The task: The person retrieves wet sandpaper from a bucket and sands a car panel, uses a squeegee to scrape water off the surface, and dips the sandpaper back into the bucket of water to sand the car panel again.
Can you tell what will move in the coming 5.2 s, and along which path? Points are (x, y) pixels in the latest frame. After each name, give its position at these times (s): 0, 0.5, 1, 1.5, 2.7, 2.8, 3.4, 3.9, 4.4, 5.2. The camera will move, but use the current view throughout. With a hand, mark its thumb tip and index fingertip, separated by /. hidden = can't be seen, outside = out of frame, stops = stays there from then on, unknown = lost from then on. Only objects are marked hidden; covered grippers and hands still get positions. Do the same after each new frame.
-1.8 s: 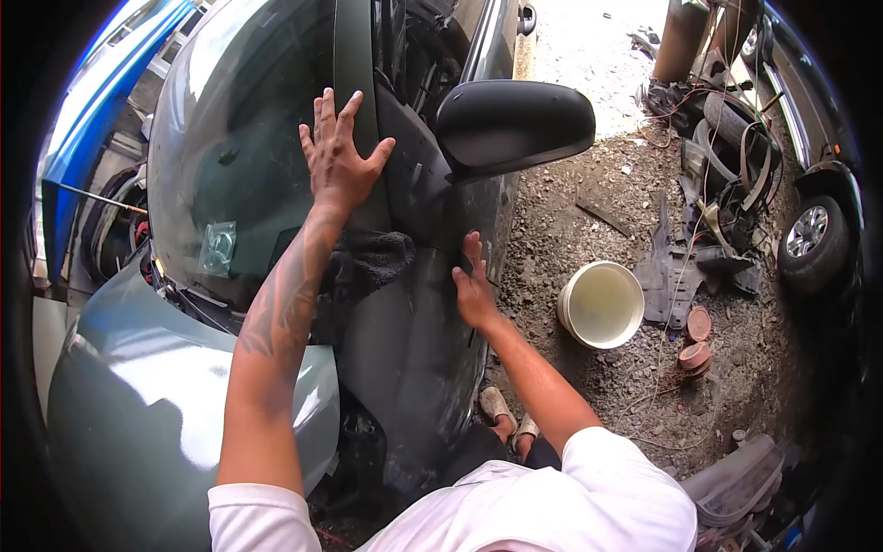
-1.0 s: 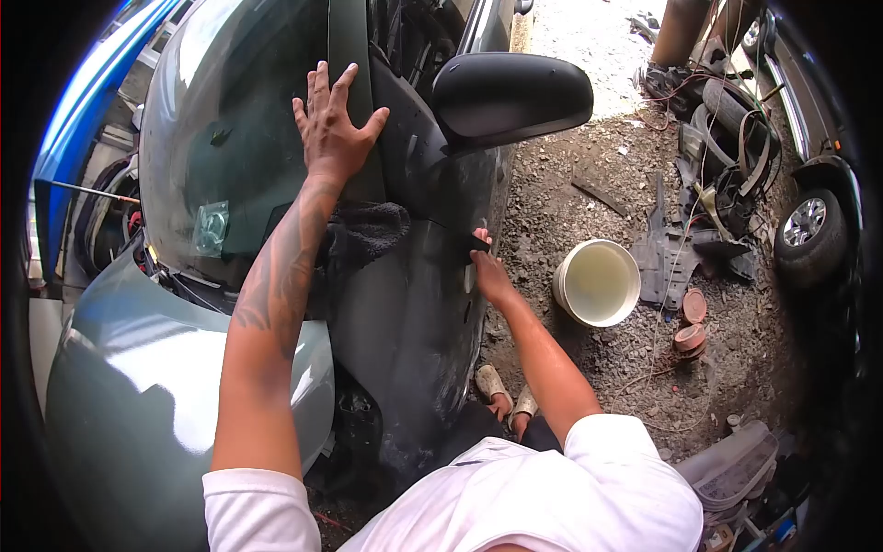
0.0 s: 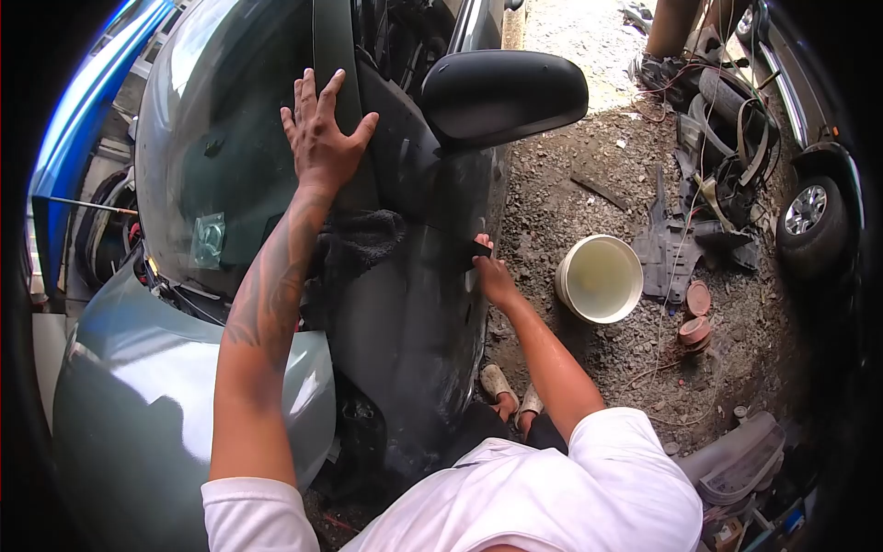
dark gray sandpaper piece: (479, 250) (483, 199) (468, 226) (479, 188) (472, 176) (468, 185) (458, 186) (459, 185) (470, 191) (487, 168)
right hand: (471, 265)/(474, 242) (474, 206)/(488, 175) (464, 224)/(473, 193) (456, 199)/(473, 179) (464, 185)/(481, 156) (459, 198)/(475, 167) (456, 197)/(454, 165) (451, 199)/(448, 168) (467, 193)/(468, 161) (482, 166)/(486, 145)

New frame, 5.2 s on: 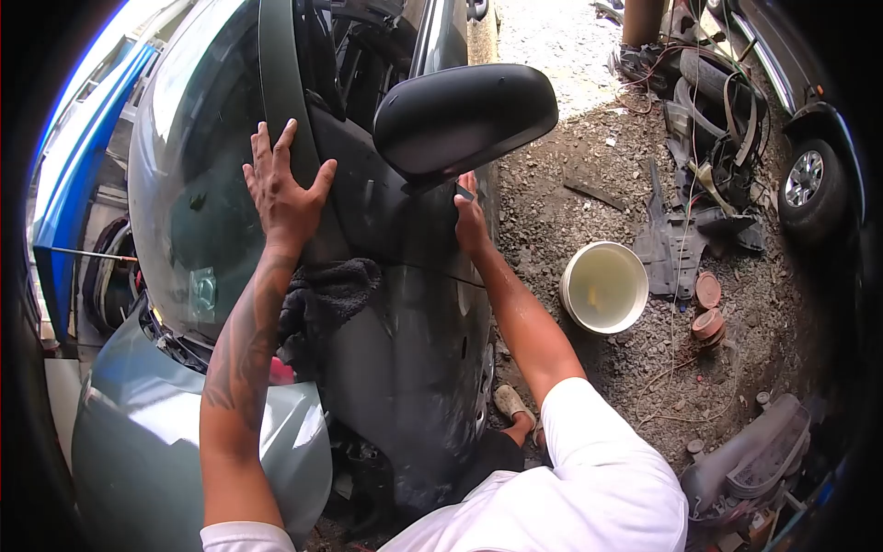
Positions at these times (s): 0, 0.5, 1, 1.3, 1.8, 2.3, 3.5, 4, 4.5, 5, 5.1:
dark gray sandpaper piece: (465, 193) (447, 237) (431, 199) (427, 212) (423, 235) (421, 214) (441, 252) (448, 206) (424, 196) (429, 195) (429, 186)
right hand: (459, 193)/(462, 169) (446, 227)/(456, 197) (427, 211)/(437, 173) (421, 228)/(430, 186) (423, 244)/(426, 200) (415, 238)/(420, 192) (439, 261)/(438, 219) (442, 216)/(452, 177) (427, 208)/(437, 166) (430, 210)/(432, 168) (430, 200)/(436, 160)

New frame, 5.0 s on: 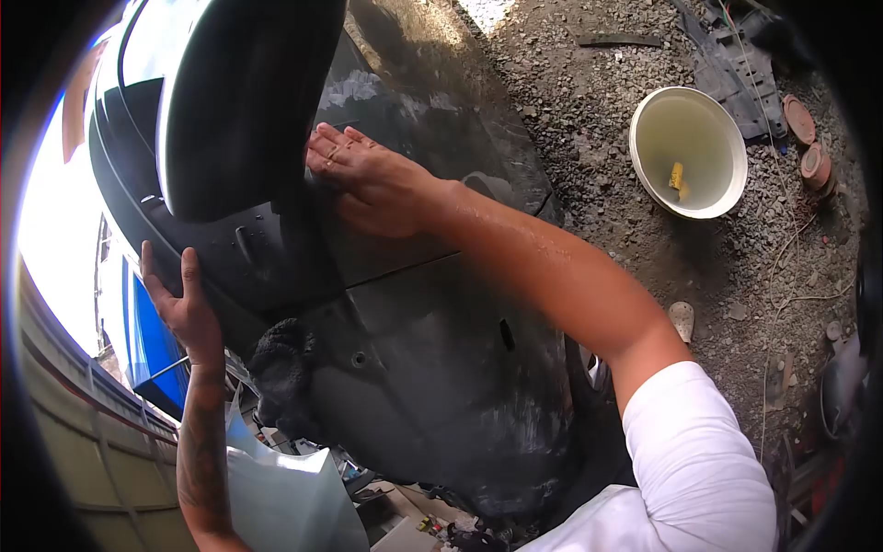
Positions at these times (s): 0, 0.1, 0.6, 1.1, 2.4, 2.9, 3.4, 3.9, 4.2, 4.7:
dark gray sandpaper piece: (326, 181) (320, 170) (343, 213) (323, 182) (375, 152) (373, 155) (392, 182) (372, 128) (373, 160) hidden
right hand: (339, 198)/(306, 149) (334, 184)/(305, 134) (343, 226)/(314, 172) (335, 203)/(295, 153) (387, 162)/(347, 122) (379, 170)/(356, 120) (399, 200)/(371, 153) (371, 140)/(356, 99) (387, 191)/(363, 136) (378, 292)/(348, 235)

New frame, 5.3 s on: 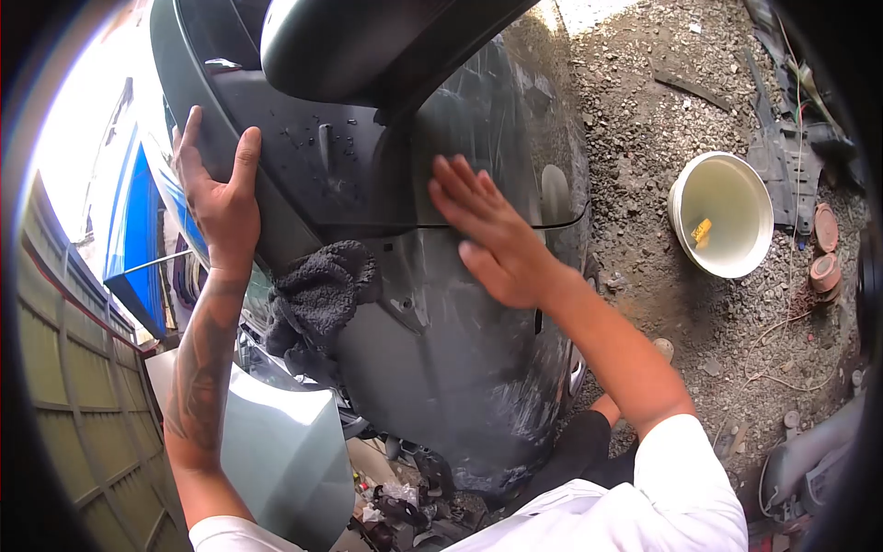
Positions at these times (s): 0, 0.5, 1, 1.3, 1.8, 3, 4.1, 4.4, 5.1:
dark gray sandpaper piece: hidden (465, 164) (498, 208) (515, 232) (519, 225) (500, 179) (514, 216) (497, 190) (493, 204)
right hand: (472, 246)/(441, 183) (447, 250)/(419, 185) (487, 231)/(454, 171) (523, 248)/(482, 198) (526, 244)/(502, 186) (503, 194)/(497, 129) (508, 230)/(501, 170) (492, 195)/(492, 133) (440, 229)/(431, 159)

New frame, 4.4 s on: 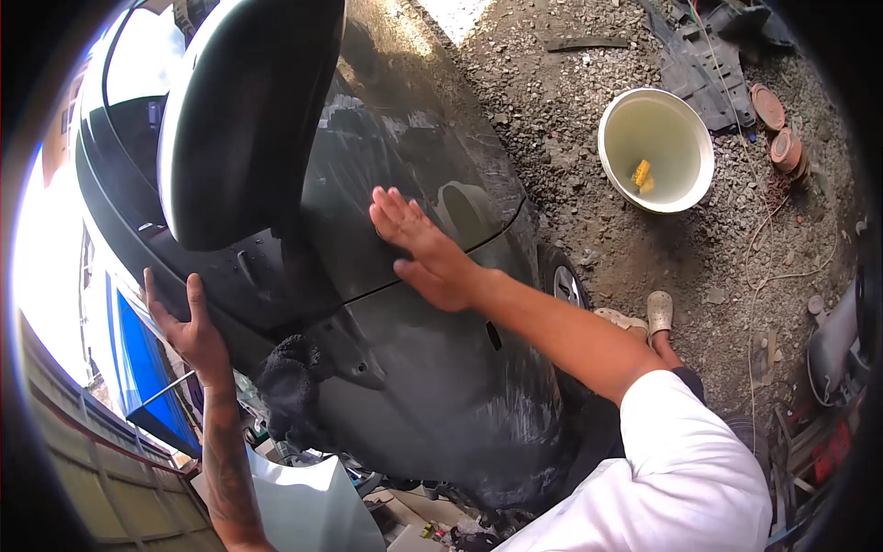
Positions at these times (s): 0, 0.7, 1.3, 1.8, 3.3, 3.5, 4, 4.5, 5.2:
dark gray sandpaper piece: (396, 246) (394, 260) (393, 273) hidden (665, 174) (609, 146) (538, 176) (386, 253) hidden
left hand: (190, 277)/(151, 268) (190, 273)/(149, 267) (191, 275)/(149, 266) (194, 276)/(149, 270) (187, 285)/(153, 269) (190, 283)/(147, 272) (195, 284)/(147, 272) (193, 274)/(141, 279) (162, 298)/(145, 282)
right hand: (393, 251)/(372, 199) (359, 300)/(328, 246) (397, 286)/(367, 230) (366, 281)/(324, 237) (661, 184)/(661, 184) (617, 131)/(599, 128) (356, 192)/(342, 154) (382, 242)/(356, 220) (254, 457)/(231, 437)

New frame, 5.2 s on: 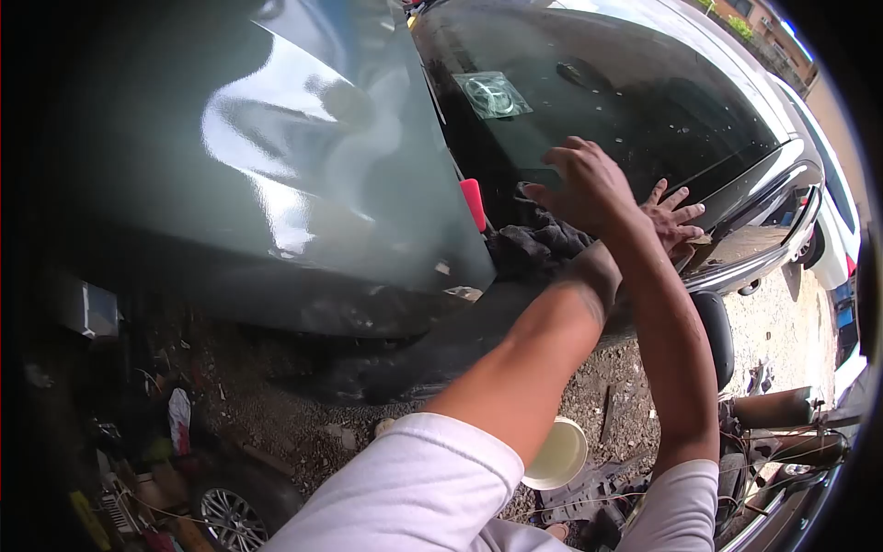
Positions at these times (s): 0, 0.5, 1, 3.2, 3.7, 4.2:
pink-red squeegee: (473, 203) (477, 213) (690, 316) hidden hidden (653, 332)
left hand: (691, 257)/(702, 231) (694, 252)/(704, 224) (690, 245)/(700, 212) unknown
right hand: (544, 197)/(558, 162) (464, 203)/(458, 177) (682, 326)/(690, 302) unknown

